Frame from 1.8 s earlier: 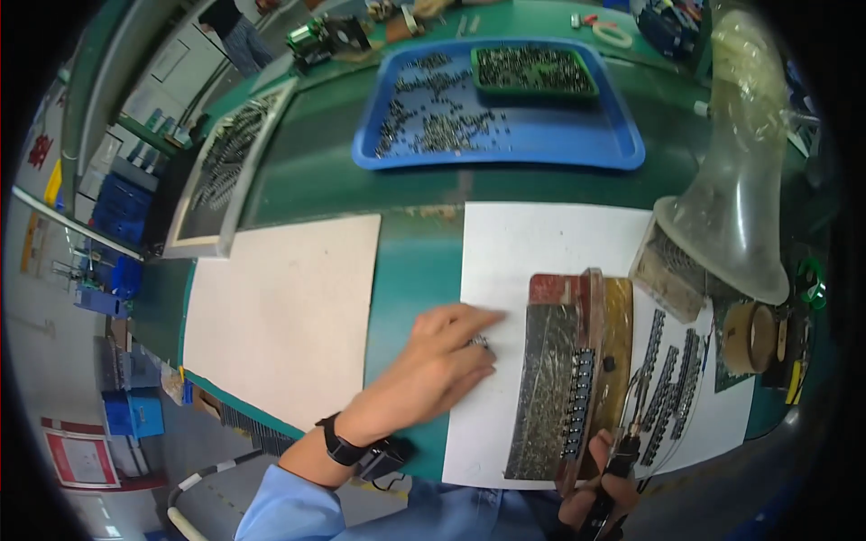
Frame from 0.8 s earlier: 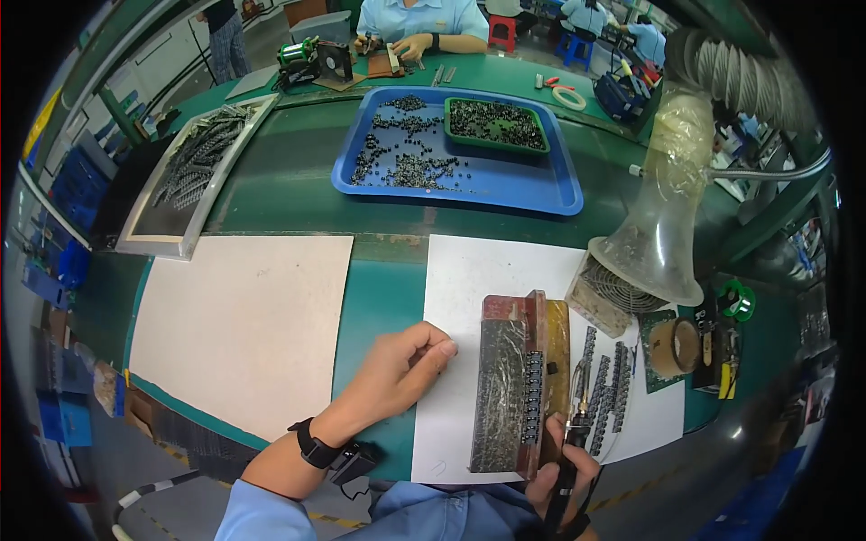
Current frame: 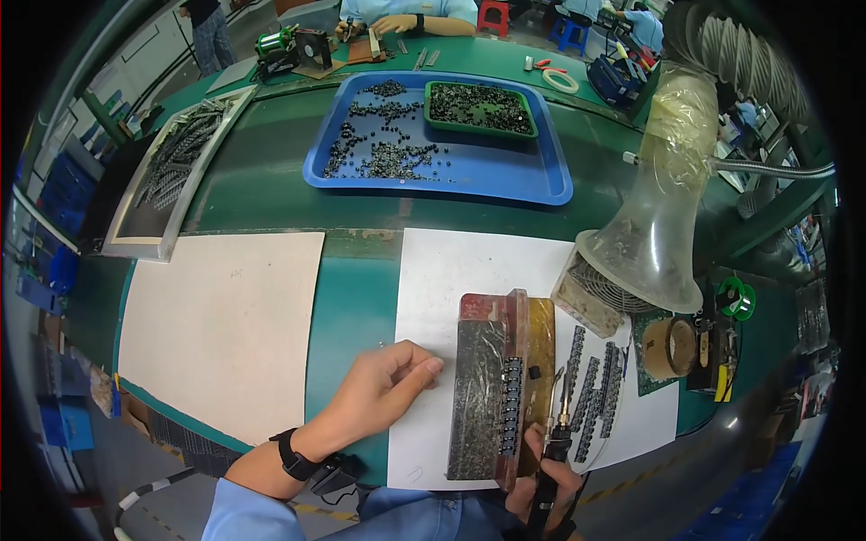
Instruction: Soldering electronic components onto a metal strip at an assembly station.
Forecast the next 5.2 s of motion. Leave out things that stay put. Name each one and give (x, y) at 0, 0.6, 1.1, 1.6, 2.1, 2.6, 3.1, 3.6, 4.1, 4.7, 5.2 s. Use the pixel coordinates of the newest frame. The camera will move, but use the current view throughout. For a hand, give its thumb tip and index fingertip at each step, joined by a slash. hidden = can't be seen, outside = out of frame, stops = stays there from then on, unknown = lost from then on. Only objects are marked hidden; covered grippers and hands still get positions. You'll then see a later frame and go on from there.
black soldering iron with solder feed tube: (558, 444) (542, 448) (540, 451) (536, 457) (538, 453) (562, 445) (571, 449) (538, 458) (544, 455) stops
left hand: (434, 369)/(431, 377) (396, 360)/(396, 362) (394, 350)/(392, 360) (393, 349)/(391, 359) (391, 350)/(389, 358) (409, 345)/(406, 352) (444, 433)/(448, 452) (469, 477)/(477, 487) (479, 490)/(480, 491) (480, 497)/(479, 488) (476, 497)/(476, 487)
right hand: (529, 474)/(539, 448) (523, 479)/(528, 436) (501, 487)/(527, 460) (499, 490)/(520, 477) (503, 486)/(524, 475) (524, 483)/(535, 432) (512, 491)/(542, 483) (482, 498)/(512, 491) (493, 504)/(505, 492) (499, 503)/(507, 484) (497, 503)/(504, 485)

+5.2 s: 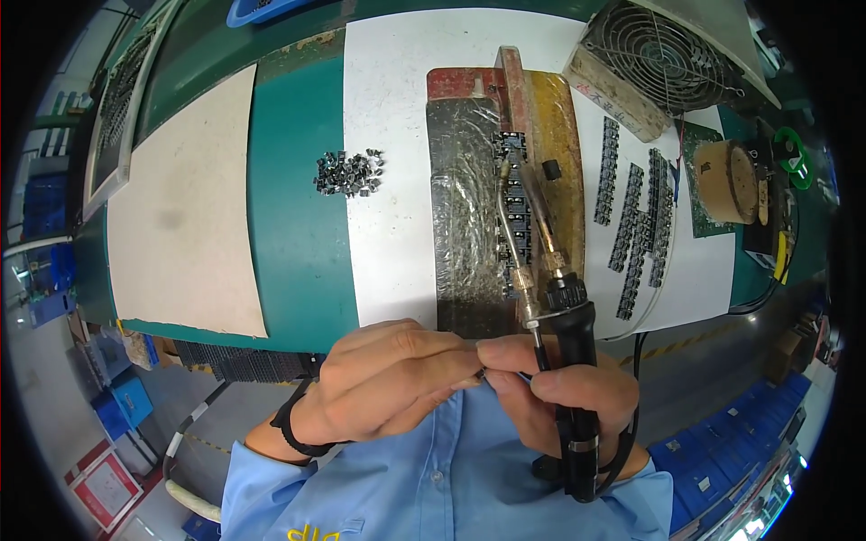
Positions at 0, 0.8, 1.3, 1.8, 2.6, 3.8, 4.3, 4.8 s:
black soldering iron with solder feed tube: (570, 303) (566, 305) (617, 297) (660, 310) (631, 346) (603, 386) (598, 376) (608, 381)
tiny metal connector: (480, 373) (476, 371) (470, 295) hidden hidden hidden hidden hidden
left hand: (468, 376)/(465, 361) (464, 374)/(465, 358) (456, 298)/(457, 303) (483, 280)/(486, 287) (489, 282)/(487, 291) stops
right hand: (498, 391)/(506, 360) (495, 398)/(518, 369) (542, 387)/(591, 355) (615, 425)/(659, 347) (621, 413)/(640, 333) (621, 480)/(641, 390) (615, 469)/(626, 378) (623, 476)/(645, 387)

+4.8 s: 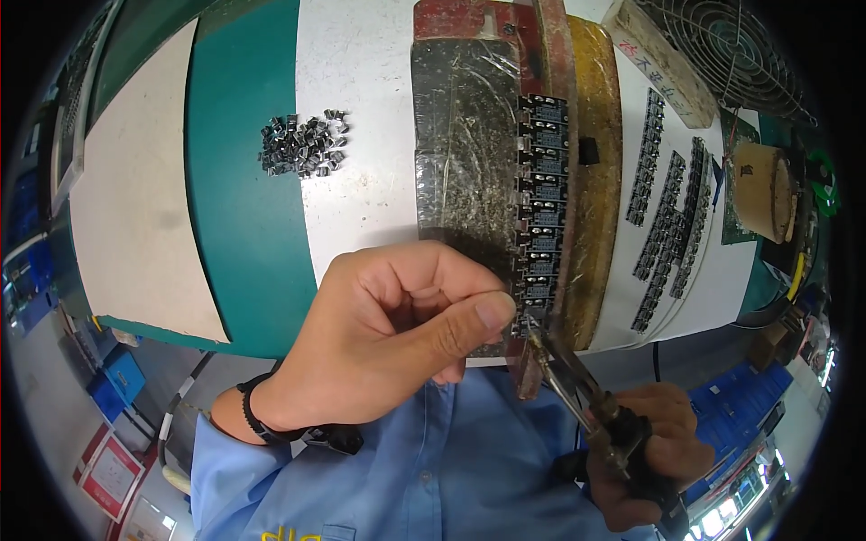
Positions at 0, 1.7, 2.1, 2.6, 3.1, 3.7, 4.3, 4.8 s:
black soldering iron with solder feed tube: (622, 430) (627, 438) (620, 423) (639, 425) (624, 422) (708, 386) (745, 354) (672, 358)
left hand: (499, 308)/(493, 311) (482, 296)/(485, 306) (500, 313)/(494, 312) (506, 318)/(504, 311) (494, 310)/(490, 311) (494, 320)/(489, 319) (477, 286)/(489, 293) (477, 297)/(491, 301)
right hand: (619, 534)/(661, 446) (620, 534)/(668, 453) (627, 527)/(663, 435) (642, 526)/(670, 435) (635, 516)/(652, 432) (720, 452)/(736, 387) (742, 455)/(762, 366) (672, 474)/(707, 373)

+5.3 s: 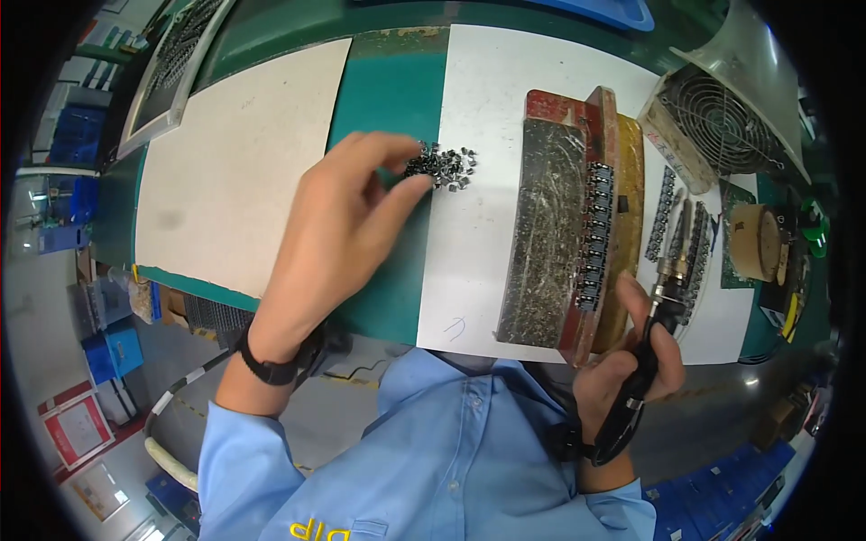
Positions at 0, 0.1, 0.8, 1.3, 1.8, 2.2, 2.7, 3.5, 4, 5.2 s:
black soldering iron with solder feed tube: (666, 314) (662, 311) (662, 314) (672, 320) (661, 339) (678, 334) (666, 337) (633, 338) (648, 319) (660, 390)
tiny metal connector: hidden hidden hidden hidden hidden hidden hidden (558, 370) hidden (572, 305)
left hand: (424, 187)/(409, 161) (452, 171)/(439, 141) (471, 163)/(457, 151) (457, 206)/(452, 188) (450, 205)/(443, 181) (459, 173)/(455, 156) (490, 230)/(479, 240) (548, 360)/(550, 363) (545, 336)/(546, 336) (560, 310)/(558, 311)
right hand: (614, 369)/(655, 323) (617, 369)/(654, 324) (617, 366)/(653, 334) (619, 385)/(662, 339) (615, 421)/(656, 364) (633, 414)/(669, 361) (585, 408)/(639, 384) (555, 388)/(614, 359) (597, 387)/(653, 334) (652, 483)/(686, 399)

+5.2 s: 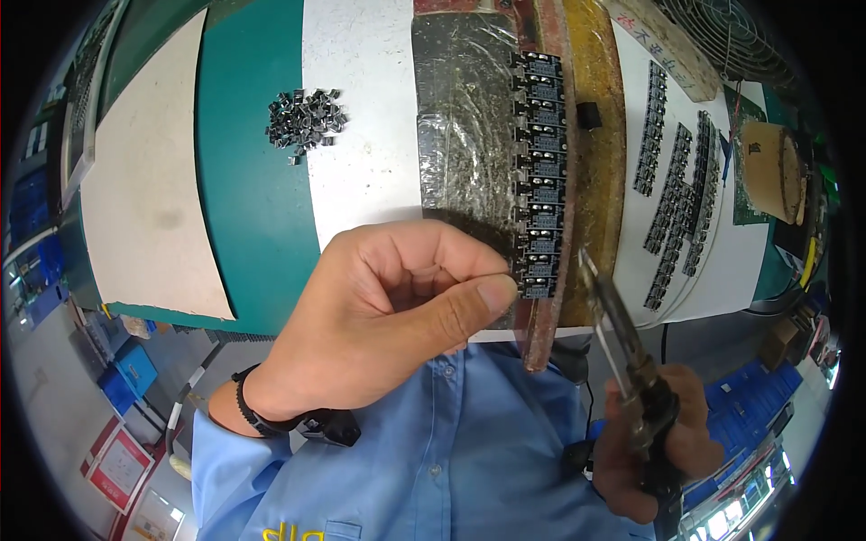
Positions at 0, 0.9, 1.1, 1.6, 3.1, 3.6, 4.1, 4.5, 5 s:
black soldering iron with solder feed tube: (652, 399) (625, 422) (621, 417) (623, 413) (630, 419) (657, 422) (787, 281) (742, 337) (659, 395)
right hand: (626, 521)/(685, 421) (618, 534)/(662, 445) (615, 533)/(661, 437) (624, 527)/(661, 431) (633, 526)/(664, 436) (663, 519)/(685, 424) (803, 307)/(803, 275) (736, 456)/(765, 355) (639, 503)/(699, 403)

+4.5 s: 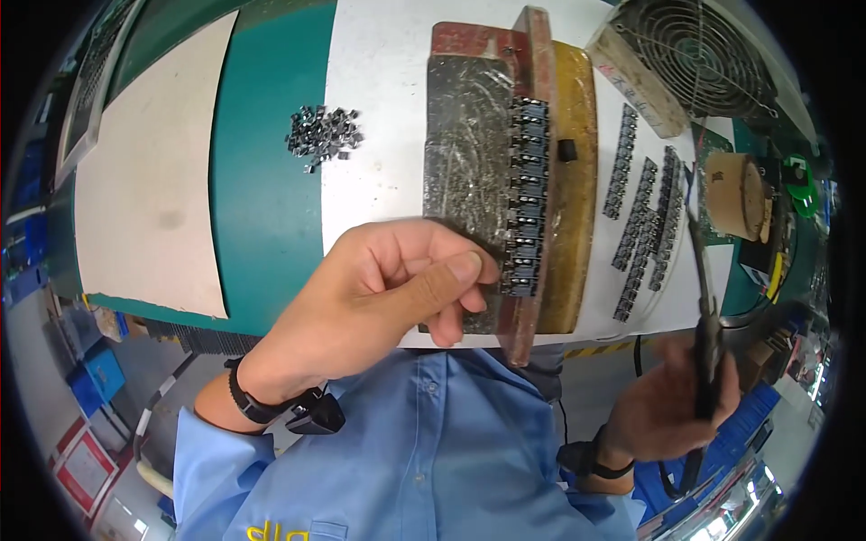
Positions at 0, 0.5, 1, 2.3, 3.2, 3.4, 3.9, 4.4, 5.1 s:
black soldering iron with solder feed tube: (708, 338) (632, 389) (693, 362) (673, 459) (642, 469) (647, 474) (646, 461) (647, 445) (663, 429)
strip of small circuit boards: (525, 197) (525, 197) (523, 202) (522, 363) (455, 489) (457, 491) (467, 487) (468, 481) (484, 469)
left hand: (473, 268)/(484, 276) (469, 270)/(476, 265) (554, 198)/(526, 101) (488, 298)/(501, 251) (483, 492)/(483, 483) (485, 495)/(480, 491) (498, 485)/(496, 495) (503, 473)/(489, 492) (520, 454)/(507, 479)
right hand: (714, 443)/(732, 354) (624, 487)/(670, 393) (622, 462)/(677, 384) (544, 461)/(593, 524) (514, 490)/(600, 513) (522, 494)/(605, 516) (541, 488)/(620, 499) (547, 486)/(616, 494) (559, 476)/(629, 473)

